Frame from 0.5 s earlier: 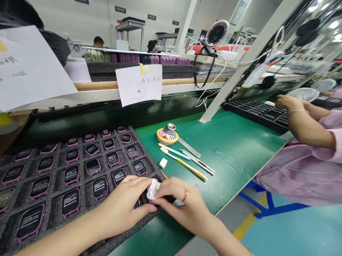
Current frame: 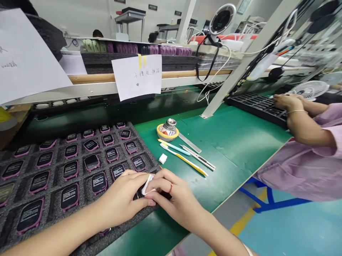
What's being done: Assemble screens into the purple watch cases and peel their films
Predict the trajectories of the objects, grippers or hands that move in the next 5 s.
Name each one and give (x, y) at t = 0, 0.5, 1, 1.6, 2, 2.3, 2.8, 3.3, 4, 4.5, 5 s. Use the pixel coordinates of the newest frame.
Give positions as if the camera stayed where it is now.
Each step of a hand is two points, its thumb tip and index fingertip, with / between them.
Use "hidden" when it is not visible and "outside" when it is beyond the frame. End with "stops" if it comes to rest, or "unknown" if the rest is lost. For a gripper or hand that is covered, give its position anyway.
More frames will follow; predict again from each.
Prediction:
white wiping cloth: (148, 185) (151, 192) (158, 184) (161, 175) (180, 157) stops
purple watch case: (141, 192) (147, 186) (148, 189) (148, 190) (148, 190) (149, 189) stops
purple watch case: hidden hidden hidden hidden hidden hidden hidden (100, 232) hidden hidden (103, 221)
left hand: (154, 201)/(155, 192) (151, 199)/(158, 179) (150, 200)/(159, 176) (148, 201)/(152, 168) (151, 203)/(154, 173) (153, 203)/(155, 174) (158, 202)/(151, 170) (139, 183)/(136, 194) (121, 222)/(118, 192) (120, 219)/(124, 196) (108, 215)/(112, 208)
right hand: (149, 187)/(146, 191) (153, 187)/(151, 192) (157, 178)/(156, 182) (162, 167)/(161, 172) (184, 152)/(179, 149) (165, 173)/(164, 176) (165, 172)/(163, 172) (165, 173)/(162, 172) (164, 174)/(162, 176) (164, 174)/(159, 174) (174, 177)/(173, 181)

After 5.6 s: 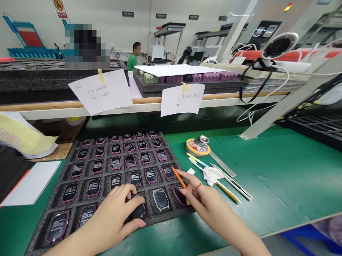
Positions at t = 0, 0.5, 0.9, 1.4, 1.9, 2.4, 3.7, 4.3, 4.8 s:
orange pry stick: (180, 178) (185, 188) (156, 161) (151, 165) (148, 169) (162, 161) (165, 161) (179, 153) (186, 149)
purple watch case: (138, 210) (136, 207) (136, 201) stops
left hand: (140, 218)/(144, 203) (134, 201)/(141, 185) (141, 182)/(139, 178) (134, 187)/(135, 182) (133, 191)/(132, 174) (135, 190)/(137, 172) (147, 182)/(149, 167) (147, 180)/(155, 176) (147, 181)/(150, 170)
right hand: (182, 187)/(176, 185) (176, 191)/(173, 189) (150, 160)/(145, 162) (145, 165)/(144, 172) (143, 169)/(141, 177) (157, 159)/(154, 166) (159, 160)/(158, 171) (175, 150)/(170, 158) (182, 147)/(176, 155)

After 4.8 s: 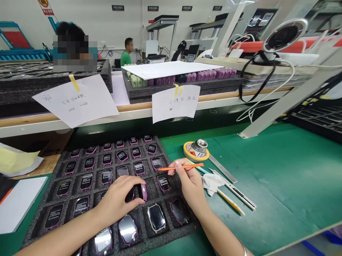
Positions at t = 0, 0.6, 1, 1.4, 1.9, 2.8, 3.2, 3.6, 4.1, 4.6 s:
orange pry stick: (181, 167) (184, 163) (180, 164) (177, 164) (175, 165) (181, 160) (175, 154) (168, 147) stops
left hand: (141, 198)/(144, 185) (171, 194)/(171, 183) (163, 192)/(166, 186) (164, 193)/(164, 179) (163, 193)/(164, 175) (160, 171)/(162, 163) (153, 169)/(158, 163) (155, 167)/(159, 164) (154, 168)/(155, 158) (153, 168)/(150, 160)
right hand: (177, 161)/(171, 168) (177, 158)/(171, 160) (174, 159)/(171, 169) (170, 160)/(167, 171) (167, 162)/(166, 173) (180, 152)/(174, 161) (169, 146)/(166, 155) (162, 142)/(158, 150) (161, 144)/(158, 153) (158, 145)/(156, 153)

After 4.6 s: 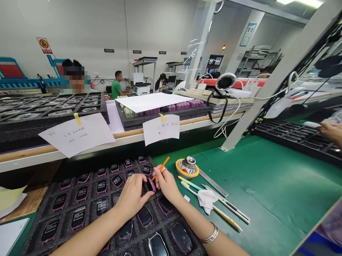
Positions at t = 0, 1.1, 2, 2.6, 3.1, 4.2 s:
orange pry stick: (161, 169) (146, 175) (143, 169) (130, 183) (128, 184) (132, 162)
purple watch case: (116, 199) hidden (117, 203) (115, 206) (116, 203) (120, 202)
left hand: (150, 191)/(147, 183) (136, 201)/(136, 188) (127, 207)/(124, 200) (119, 212)/(119, 197) (119, 212)/(118, 194) (121, 188)/(121, 182)
right hand: (153, 167)/(153, 175) (140, 172)/(140, 180) (134, 167)/(134, 174) (120, 182)/(125, 186) (117, 187)/(123, 191) (124, 159)/(122, 163)

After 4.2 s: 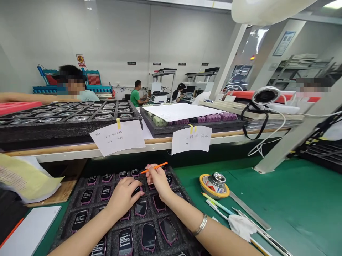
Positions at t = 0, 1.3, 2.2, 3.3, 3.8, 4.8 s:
orange pry stick: (154, 168) (150, 175) (173, 166) (165, 171) (179, 165) (178, 164)
left hand: (142, 192)/(143, 187) (140, 193)/(141, 181) (159, 187)/(159, 183) (153, 188)/(154, 173) (158, 183)/(160, 180) (172, 180)/(170, 172)
right hand: (146, 164)/(144, 167) (142, 174)/(144, 181) (166, 162)/(164, 165) (157, 168)/(157, 174) (169, 159)/(167, 159) (171, 161)/(170, 160)

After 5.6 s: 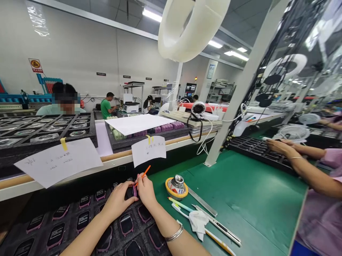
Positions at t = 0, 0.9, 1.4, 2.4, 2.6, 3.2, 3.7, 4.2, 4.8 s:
orange pry stick: (143, 176) (148, 174) (146, 175) (137, 174) (136, 174) (136, 170) (134, 170) (132, 172) (128, 174)
left hand: (135, 197)/(136, 185) (138, 187)/(137, 179) (134, 186)/(134, 180) (132, 185)/(132, 180) (131, 184)/(130, 177) (130, 184)/(127, 178) (122, 190)/(121, 186) (120, 193)/(120, 186) (117, 189)/(116, 182)
right hand: (134, 175)/(134, 176) (140, 171)/(141, 168) (137, 173)/(137, 172) (133, 168)/(133, 168) (132, 168)/(133, 167) (130, 168)/(130, 168) (129, 168)/(129, 167) (122, 169)/(122, 170) (118, 173)/(119, 174)

